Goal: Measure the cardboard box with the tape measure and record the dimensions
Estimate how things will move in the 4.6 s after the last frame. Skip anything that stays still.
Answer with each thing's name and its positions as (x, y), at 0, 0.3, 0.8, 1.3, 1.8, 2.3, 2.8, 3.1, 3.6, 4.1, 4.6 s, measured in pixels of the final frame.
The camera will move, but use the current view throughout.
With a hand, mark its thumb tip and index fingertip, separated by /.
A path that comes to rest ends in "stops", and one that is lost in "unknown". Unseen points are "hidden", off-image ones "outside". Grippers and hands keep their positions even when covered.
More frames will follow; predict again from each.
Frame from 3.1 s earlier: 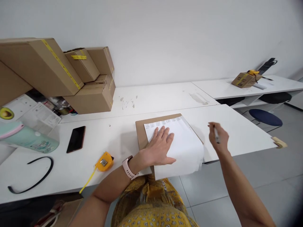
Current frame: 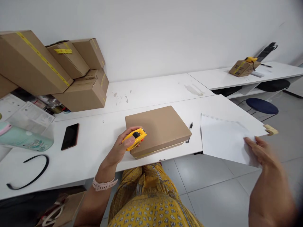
flat brown cardboard box: (157, 131) (157, 131) (157, 131) (157, 131) (157, 131) (157, 131) (157, 131) (157, 131) (150, 133) (143, 138) (139, 141)
yellow tape measure: (135, 138) (136, 139) (140, 165) (109, 144) (109, 139) (106, 141) (106, 146) (105, 180) (128, 200) (126, 195) (127, 194)
left hand: (136, 137)/(142, 130) (137, 137)/(142, 130) (148, 166)/(148, 139) (114, 137)/(120, 130) (116, 132)/(121, 130) (114, 134)/(120, 130) (115, 141)/(120, 132) (118, 171)/(129, 155) (134, 173)/(141, 168) (132, 170)/(137, 173) (135, 171)/(142, 174)

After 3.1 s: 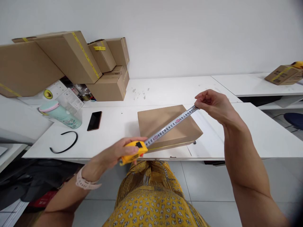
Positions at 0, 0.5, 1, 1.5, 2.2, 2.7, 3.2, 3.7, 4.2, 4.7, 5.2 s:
flat brown cardboard box: (169, 128) (165, 128) (160, 130) (158, 130) (158, 130) (158, 130) (159, 128) (150, 123) (149, 112) stops
yellow tape measure: (134, 151) (151, 169) (149, 167) (151, 167) (157, 172) (141, 160) (124, 152) (115, 138) (120, 127) (144, 149) (145, 152)
left hand: (140, 150)/(147, 141) (153, 155)/(157, 154) (151, 152)/(153, 158) (155, 153)/(157, 159) (162, 159)/(162, 159) (141, 152)/(145, 147) (125, 146)/(126, 141) (116, 134)/(117, 130) (123, 121)/(120, 115) (148, 145)/(149, 141) (149, 149)/(150, 143)
right hand: (192, 104)/(195, 101) (182, 138)/(175, 120) (170, 116)/(164, 109) (162, 111)/(157, 109) (162, 112)/(157, 109) (182, 106)/(177, 99) (184, 143)/(186, 130) (171, 121)/(174, 118) (170, 98)/(168, 98) (161, 99)/(160, 97) (160, 103)/(150, 95)

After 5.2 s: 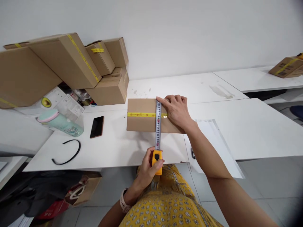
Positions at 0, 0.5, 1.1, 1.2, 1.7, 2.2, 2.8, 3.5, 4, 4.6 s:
flat brown cardboard box: (156, 116) (156, 117) (153, 121) (153, 121) (153, 121) (153, 121) (153, 121) (178, 128) (173, 126) (173, 126)
yellow tape measure: (157, 162) (155, 164) (156, 178) (157, 182) (157, 175) (114, 146) stops
white sheet of paper: (212, 147) (212, 147) (212, 147) (212, 147) (212, 147) (212, 147) (206, 144) (199, 135) (190, 122) (190, 146)
black and clear pen: (192, 148) (192, 148) (192, 148) (192, 148) (192, 148) (193, 139) (245, 164) (254, 154) (269, 140) (249, 166)
left hand: (161, 159)/(160, 151) (159, 163)/(158, 153) (160, 188)/(160, 168) (161, 193)/(162, 172) (163, 182)/(151, 152) (120, 145)/(110, 138) (135, 123)/(132, 115) (165, 139)/(161, 126) (142, 135)/(139, 122) (186, 157)/(185, 128)
right hand: (169, 106)/(157, 99) (168, 106)/(159, 97) (197, 130)/(190, 120) (208, 129)/(197, 123) (178, 157)/(174, 153) (194, 144)/(189, 139) (231, 158)/(238, 161) unknown

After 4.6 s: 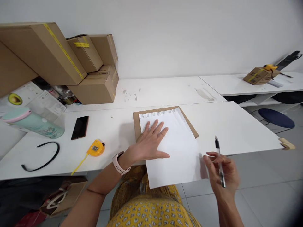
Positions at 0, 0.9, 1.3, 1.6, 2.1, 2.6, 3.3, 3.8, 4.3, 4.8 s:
white sheet of paper: (171, 145) (168, 135) stops
black and clear pen: (220, 161) (191, 116) (182, 101) stops
left hand: (168, 156)/(168, 128) (172, 151)/(169, 128) (179, 148)/(168, 128) (174, 149)/(169, 124) stops

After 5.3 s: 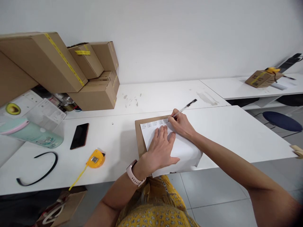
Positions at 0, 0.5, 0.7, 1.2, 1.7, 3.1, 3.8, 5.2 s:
yellow tape measure: (96, 159) (96, 159) (96, 159) (96, 159) (96, 159) (98, 159) (124, 177) (122, 139)
white sheet of paper: (172, 146) (172, 146) (172, 146) (172, 146) (172, 146) (224, 155) (220, 161) (220, 161)
black and clear pen: (184, 108) (183, 109) (183, 109) (185, 109) (184, 109) (259, 167) (216, 165) (216, 165)
left hand: (179, 160)/(172, 133) (179, 159)/(172, 133) (179, 159)/(172, 133) (178, 159)/(172, 134) (179, 159)/(172, 133) (105, 162)/(99, 154) (121, 175)/(126, 157) (126, 134)/(129, 130)
right hand: (170, 118)/(173, 120) (171, 118)/(173, 120) (171, 118)/(173, 120) (171, 117)/(174, 119) (171, 117)/(174, 119) (242, 152)/(250, 155) unknown

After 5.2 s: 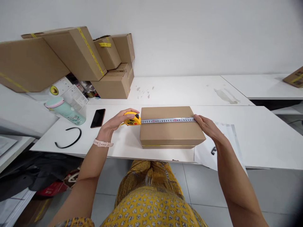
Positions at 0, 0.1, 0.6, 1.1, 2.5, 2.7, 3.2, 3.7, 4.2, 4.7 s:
flat brown cardboard box: (171, 127) (171, 127) (171, 127) (171, 127) (169, 128) (169, 129) (168, 127) (168, 125) (167, 124) (164, 129)
yellow tape measure: (133, 119) (132, 119) (132, 120) (173, 192) (135, 159) (129, 139) (160, 173) (166, 175) (167, 174) hidden
left hand: (136, 116)/(139, 114) (135, 116)/(139, 115) (136, 117)/(139, 115) (182, 198)/(183, 170) (138, 162)/(138, 145) (134, 143)/(133, 127) (166, 194)/(167, 165) (173, 194)/(172, 169) (174, 193)/(172, 170) unknown
right hand: (194, 115)/(194, 124) (194, 115)/(194, 124) (193, 115)/(196, 124) (185, 100)/(186, 108) (203, 138)/(200, 127) (196, 117)/(197, 114) (187, 112)/(184, 110) (185, 113)/(172, 102) (185, 111)/(171, 103) (170, 126)/(174, 114)

